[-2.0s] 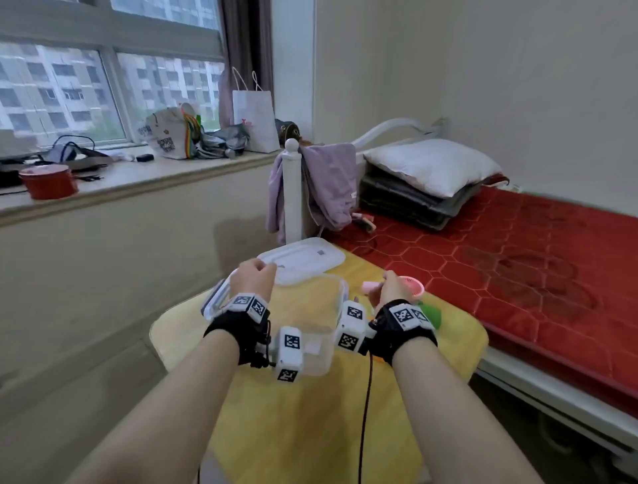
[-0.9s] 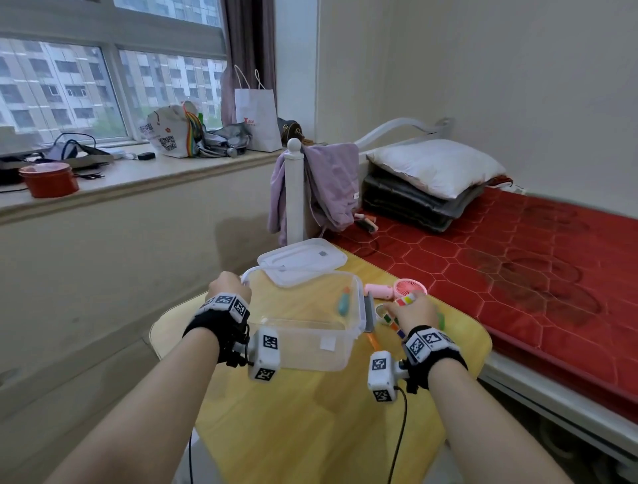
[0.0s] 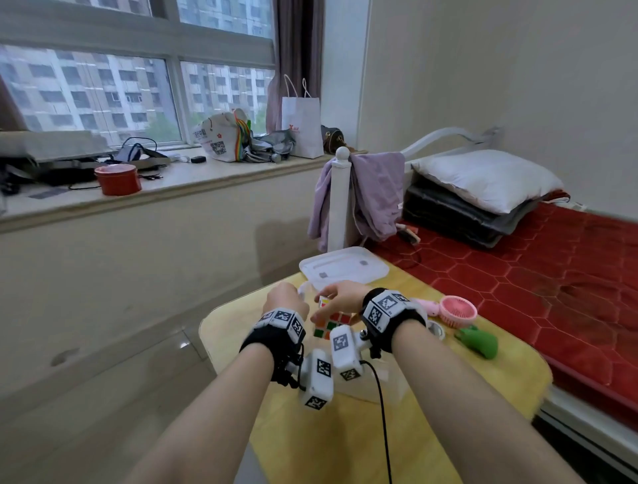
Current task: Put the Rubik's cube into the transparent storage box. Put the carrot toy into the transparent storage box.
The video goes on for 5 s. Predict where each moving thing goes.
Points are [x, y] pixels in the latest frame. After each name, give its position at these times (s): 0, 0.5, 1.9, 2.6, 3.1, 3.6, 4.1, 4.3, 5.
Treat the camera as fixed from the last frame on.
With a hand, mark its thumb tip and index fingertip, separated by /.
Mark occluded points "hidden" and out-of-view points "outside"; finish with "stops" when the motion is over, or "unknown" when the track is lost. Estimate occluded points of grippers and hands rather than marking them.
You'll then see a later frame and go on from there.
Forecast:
Rubik's cube: [332, 318] [313, 339] [319, 331] stops
orange carrot toy: [430, 371] [430, 371] [430, 371] [425, 323] [420, 278] [343, 361] [371, 321] stops
teal toy with orange tip: [391, 315] [391, 315] [391, 315] [391, 315] [391, 315] [391, 315] [391, 315] [391, 315] [401, 278]
transparent storage box: [359, 359] [357, 358] [357, 339] [355, 343] [358, 340] [357, 340] [356, 343] [357, 343] [326, 322]
left hand: [301, 293]/[297, 309] [297, 295]/[292, 309] [297, 298]/[295, 314] [293, 301]/[290, 312] [297, 301]/[296, 314] [298, 304]/[296, 315] [298, 306]/[297, 314] [295, 307]/[292, 313] [269, 293]/[266, 294]
right hand: [314, 320]/[318, 304] [299, 332]/[319, 335] [419, 279]/[413, 288] [415, 338]/[423, 353] [407, 277]/[402, 275] [334, 355]/[329, 356] [387, 283]/[374, 293] [431, 277]/[421, 275] [393, 316]/[386, 320]

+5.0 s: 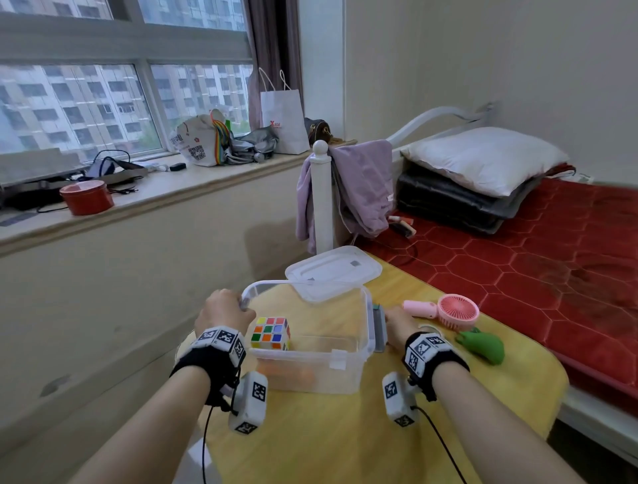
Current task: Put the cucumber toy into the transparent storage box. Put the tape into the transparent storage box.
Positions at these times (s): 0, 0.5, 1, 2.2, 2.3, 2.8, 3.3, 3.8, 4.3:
teal toy with orange tip: [384, 286] [389, 253] hidden [346, 402] stops
roll of clear tape: [430, 330] [430, 330] hidden hidden hidden [385, 277] [360, 357] stops
green pepper toy: [482, 345] [482, 345] [482, 345] [482, 345] [482, 345] [482, 345] [482, 345] [476, 340] [471, 336]
transparent storage box: [311, 337] [315, 336] [345, 347] [352, 348] [351, 347] [358, 346] [366, 349] stops
left hand: [245, 312]/[243, 313] [249, 313]/[246, 312] [278, 317]/[275, 321] [277, 316]/[277, 324] [278, 316]/[276, 323] [285, 314]/[282, 321] [294, 312]/[290, 317] stops
right hand: [386, 324]/[377, 330] [413, 283]/[389, 262] [346, 356]/[332, 370] [427, 354]/[418, 345] [426, 351]/[419, 346] [393, 294]/[391, 287] [363, 365]/[356, 355] [372, 318]/[358, 312] [482, 344]/[477, 336]

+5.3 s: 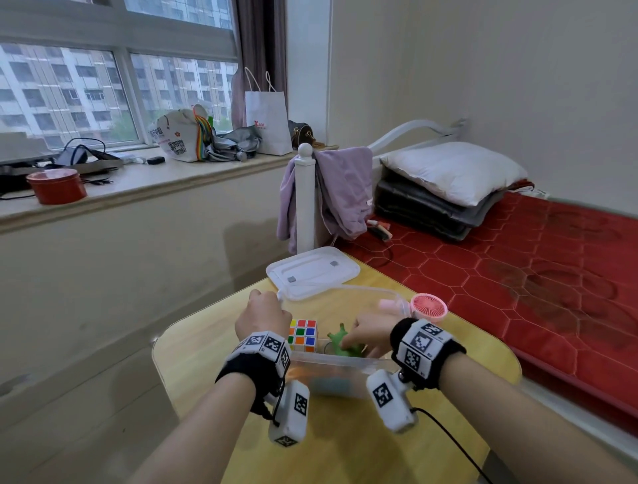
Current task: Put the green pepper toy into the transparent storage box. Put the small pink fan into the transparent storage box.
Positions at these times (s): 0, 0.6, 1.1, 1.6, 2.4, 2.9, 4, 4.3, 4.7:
green pepper toy: [345, 343] [332, 353] [326, 370] [315, 369] [312, 361] stops
small pink fan: [420, 307] [420, 307] [420, 307] [420, 307] [420, 307] [407, 303] [356, 305] [345, 315] [339, 329]
right hand: [339, 343]/[351, 342] [331, 353]/[340, 351] [337, 353]/[332, 349] [329, 356]/[312, 353] [407, 258]/[396, 250] [411, 323]/[411, 296] [350, 321]/[382, 290] [338, 319]/[373, 305] [341, 340]/[349, 327]

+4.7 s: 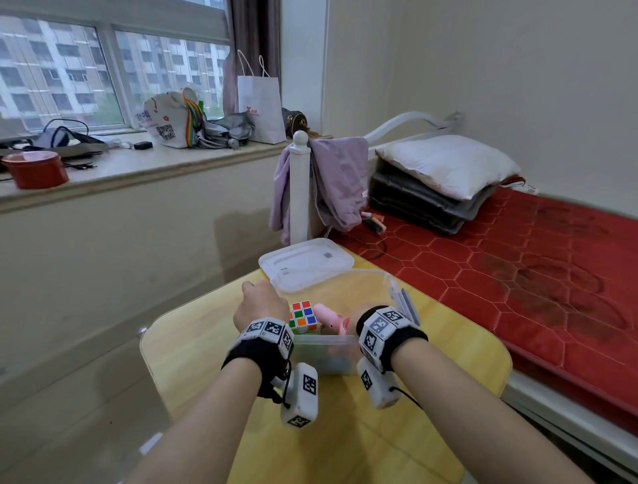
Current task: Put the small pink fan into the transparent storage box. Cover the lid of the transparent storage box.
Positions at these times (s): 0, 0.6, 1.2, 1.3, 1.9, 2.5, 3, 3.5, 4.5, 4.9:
small pink fan: [334, 321] [354, 341] stops
white storage box lid: [306, 264] [306, 264] [306, 264] [306, 264] [310, 261] [321, 223] [341, 249] [340, 288] [336, 304] [335, 301]
transparent storage box: [341, 324] [334, 328] [334, 328] [334, 328] [334, 328] [334, 328] [334, 328] [334, 328] [332, 350] [332, 344]
left hand: [270, 295]/[267, 297] [261, 263]/[269, 265] [283, 238]/[280, 244] [280, 236]/[281, 242] [268, 260]/[279, 252] [274, 220]/[277, 218] [288, 260]/[295, 259] [286, 330]/[297, 318] [284, 304]/[278, 280] [280, 299]/[246, 291]
right hand: [336, 332]/[344, 319] [363, 266]/[361, 273] [345, 238]/[349, 246] [341, 236]/[344, 244] [346, 251]/[341, 251] [377, 239]/[363, 223] [404, 269]/[379, 246] [401, 285]/[404, 311] [389, 294]/[385, 274] [391, 295]/[411, 281]

